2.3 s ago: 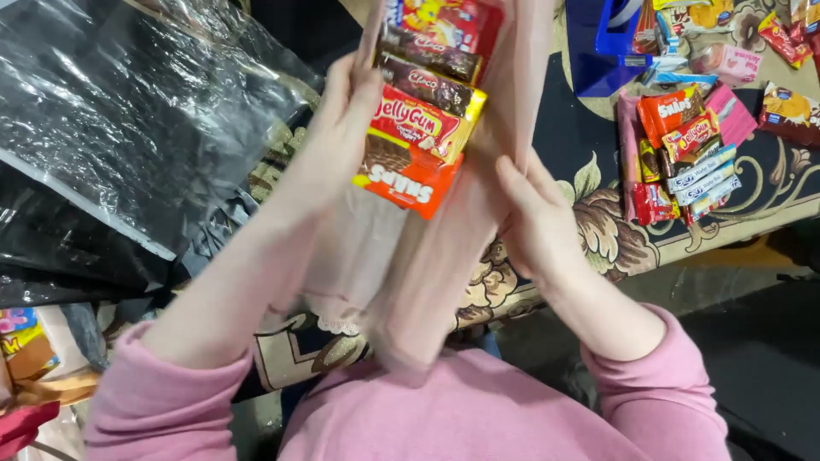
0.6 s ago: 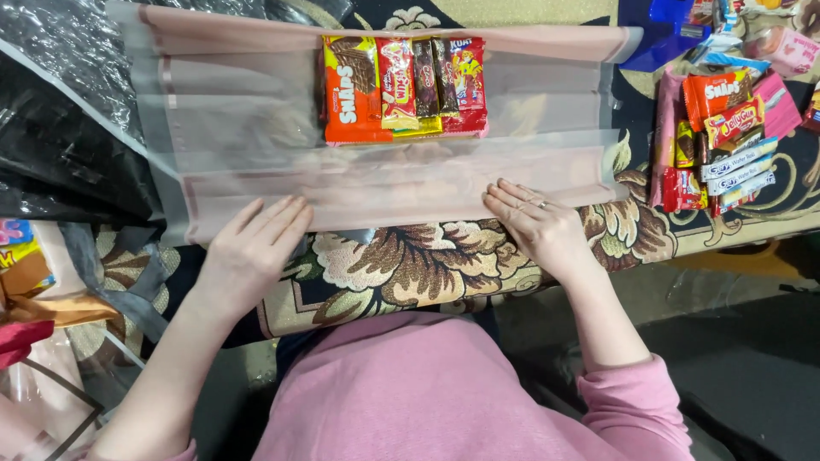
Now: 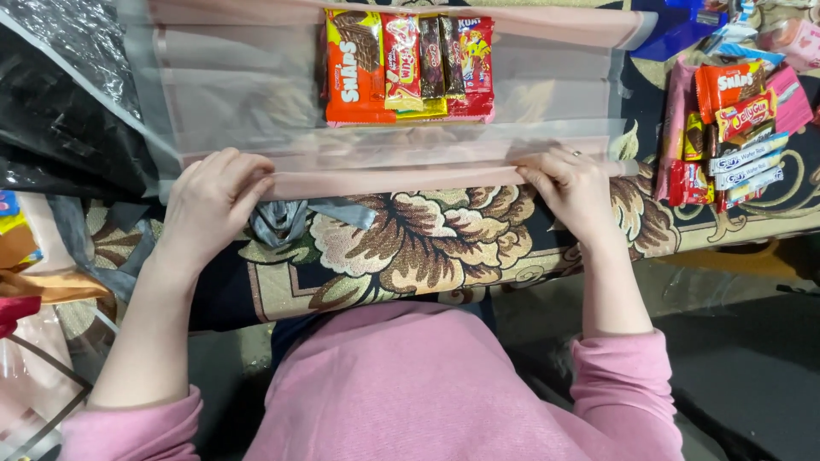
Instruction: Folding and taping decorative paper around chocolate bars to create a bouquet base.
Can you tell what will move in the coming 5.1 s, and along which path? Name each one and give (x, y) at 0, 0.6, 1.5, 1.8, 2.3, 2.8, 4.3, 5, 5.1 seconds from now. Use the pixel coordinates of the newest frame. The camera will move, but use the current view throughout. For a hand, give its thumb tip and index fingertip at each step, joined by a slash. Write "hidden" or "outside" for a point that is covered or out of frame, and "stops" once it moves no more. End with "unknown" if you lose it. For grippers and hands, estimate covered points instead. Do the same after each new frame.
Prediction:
pink translucent wrapping paper: (391, 122) (394, 112) (396, 92) (395, 83) (393, 71) (397, 67) (392, 71) (390, 94) (390, 95)
left hand: (272, 181)/(271, 170) (332, 187)/(336, 183) (324, 146)/(320, 154) (333, 151)/(319, 161) (322, 139)/(319, 146) (325, 127)/(327, 137) (342, 124)/(335, 136) (348, 165)/(332, 169) (351, 178)/(336, 178)
right hand: (519, 170)/(520, 171) (511, 168)/(509, 165) (510, 144)/(521, 143) (495, 158)/(501, 147) (484, 150)/(497, 132) (470, 143)/(479, 129) (469, 135)/(474, 125) (459, 166)/(469, 155) (460, 180)/(471, 169)

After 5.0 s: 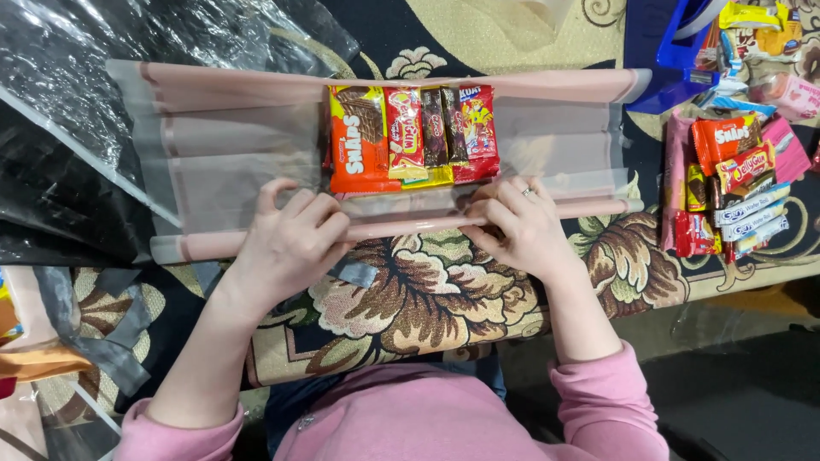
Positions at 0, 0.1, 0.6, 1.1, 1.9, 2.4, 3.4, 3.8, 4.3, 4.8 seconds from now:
pink translucent wrapping paper: (391, 156) (391, 158) (390, 180) (396, 170) (390, 150) (394, 148) (401, 146) stops
left hand: (349, 227)/(332, 232) (351, 240)/(337, 242) (348, 276)/(335, 259) (313, 249)/(309, 252) (336, 215)/(336, 223) (350, 218)/(345, 222) (368, 206)/(366, 209) (370, 201)/(369, 208) (372, 198)/(365, 206) (314, 193)/(314, 191)
right hand: (462, 225)/(472, 214) (464, 238)/(474, 228) (463, 272)/(471, 248) (521, 229)/(525, 224) (456, 222)/(468, 195) (463, 204)/(472, 202) (448, 194)/(441, 185) (449, 189)/(449, 189) (423, 198)/(412, 181) (421, 193)/(412, 184)

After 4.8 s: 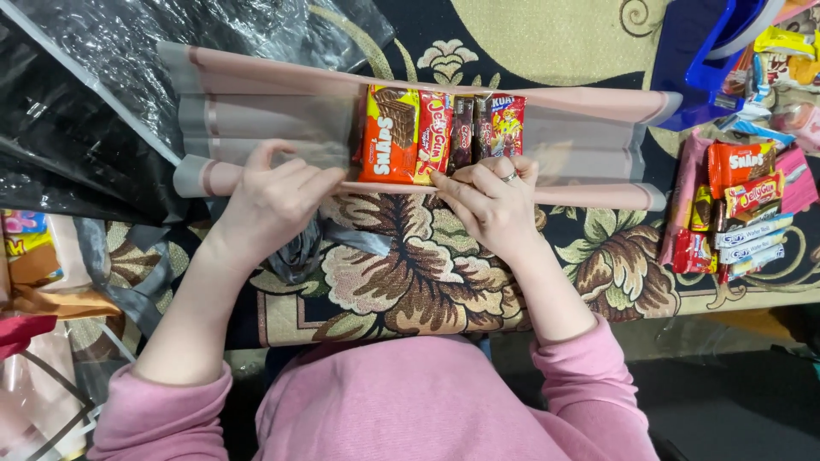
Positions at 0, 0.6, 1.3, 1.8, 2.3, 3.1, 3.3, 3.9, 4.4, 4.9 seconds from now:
pink translucent wrapping paper: (423, 138) (429, 140) (432, 140) (430, 139) (432, 140) (435, 141) (435, 141) (430, 143) (432, 138) (440, 140)
left hand: (337, 177)/(337, 175) (421, 175)/(422, 184) (450, 184)/(440, 182) (450, 183)/(442, 180) (453, 183)/(442, 178) (430, 183)/(418, 179) (429, 181)/(416, 180) (444, 181)/(436, 179) stops
right hand: (438, 188)/(431, 179) (456, 197)/(459, 170) (481, 200)/(492, 165) (504, 189)/(514, 170) (547, 187)/(557, 187) (450, 188)/(456, 182) (450, 186)/(454, 181) (543, 194)/(548, 191) (628, 184)/(623, 176) (725, 79)/(721, 90)

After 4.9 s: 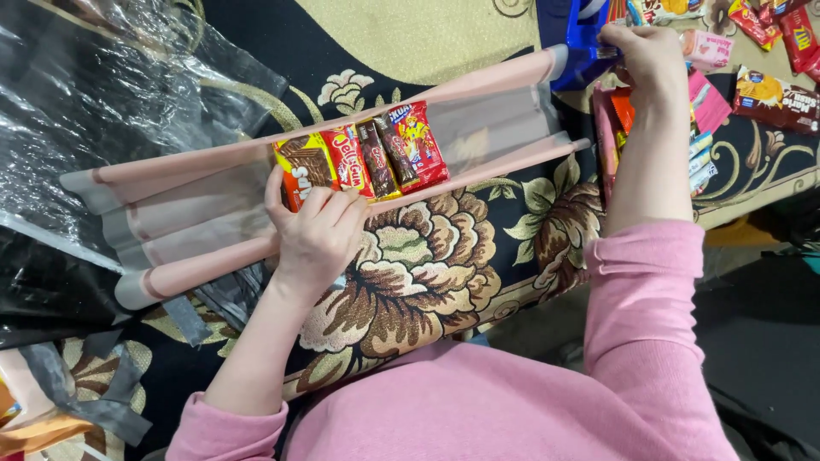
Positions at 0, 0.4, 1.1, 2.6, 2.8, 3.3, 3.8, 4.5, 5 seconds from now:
piece of clear tape: (607, 46) (629, 52) (607, 71) (408, 197) (379, 204) (376, 205) (380, 207) (384, 205) hidden
left hand: (366, 200)/(362, 205) (364, 199)/(359, 206) (366, 205)/(362, 204) (374, 205)/(362, 180) (372, 204)/(362, 178) (371, 203)/(366, 185) (374, 200)/(363, 190) (366, 200)/(366, 191) (316, 211)/(300, 218)
right hand: (601, 32)/(602, 43) (627, 63)/(626, 71) (595, 85)/(594, 89) (427, 195)/(426, 187) (393, 206)/(394, 195) (382, 205)/(392, 199) (386, 218)/(397, 210) (382, 219)/(399, 215) (427, 193)/(435, 190)

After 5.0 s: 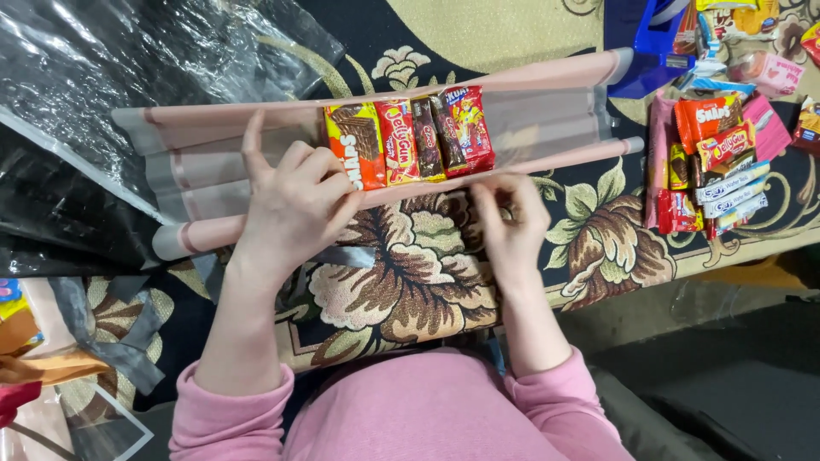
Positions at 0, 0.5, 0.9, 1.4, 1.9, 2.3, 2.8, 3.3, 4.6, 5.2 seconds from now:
piece of clear tape: hidden hidden hidden (694, 57) (687, 78) (684, 77) (644, 96) (485, 169) (472, 167) (471, 169)
left hand: (360, 182)/(343, 188) (470, 169)/(466, 164) (473, 177)/(473, 159) (472, 180)/(471, 160) stops
right hand: (473, 181)/(482, 179) (689, 66)/(690, 53) (698, 37)/(683, 46) (700, 46)/(707, 69) (666, 90)/(661, 98) (664, 89)/(661, 99) (652, 98)/(647, 99) (497, 169)/(494, 162) (486, 170)/(478, 159) (486, 174)/(475, 163)

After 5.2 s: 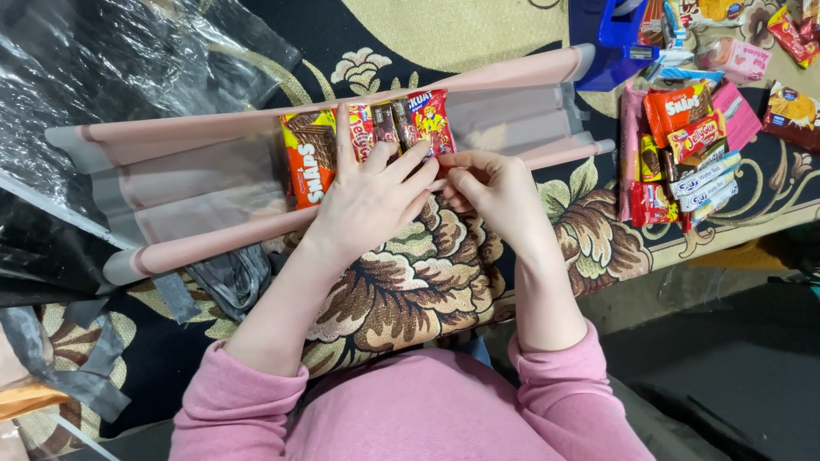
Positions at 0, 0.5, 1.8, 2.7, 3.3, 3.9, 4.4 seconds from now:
pink translucent wrapping paper: (354, 156) (355, 155) (357, 152) (357, 152) (368, 149) stops
left hand: (431, 185)/(435, 160) (433, 181)/(435, 161) (435, 178)/(433, 165) (407, 182)/(402, 164) (312, 201)/(301, 205) (311, 193)/(306, 197) (307, 198)/(305, 204)
right hand: (452, 176)/(441, 164) (455, 183)/(451, 169) (470, 198)/(461, 177) (439, 183)/(448, 170) (444, 174)/(452, 167) (446, 176)/(456, 167) (510, 137)/(500, 130)

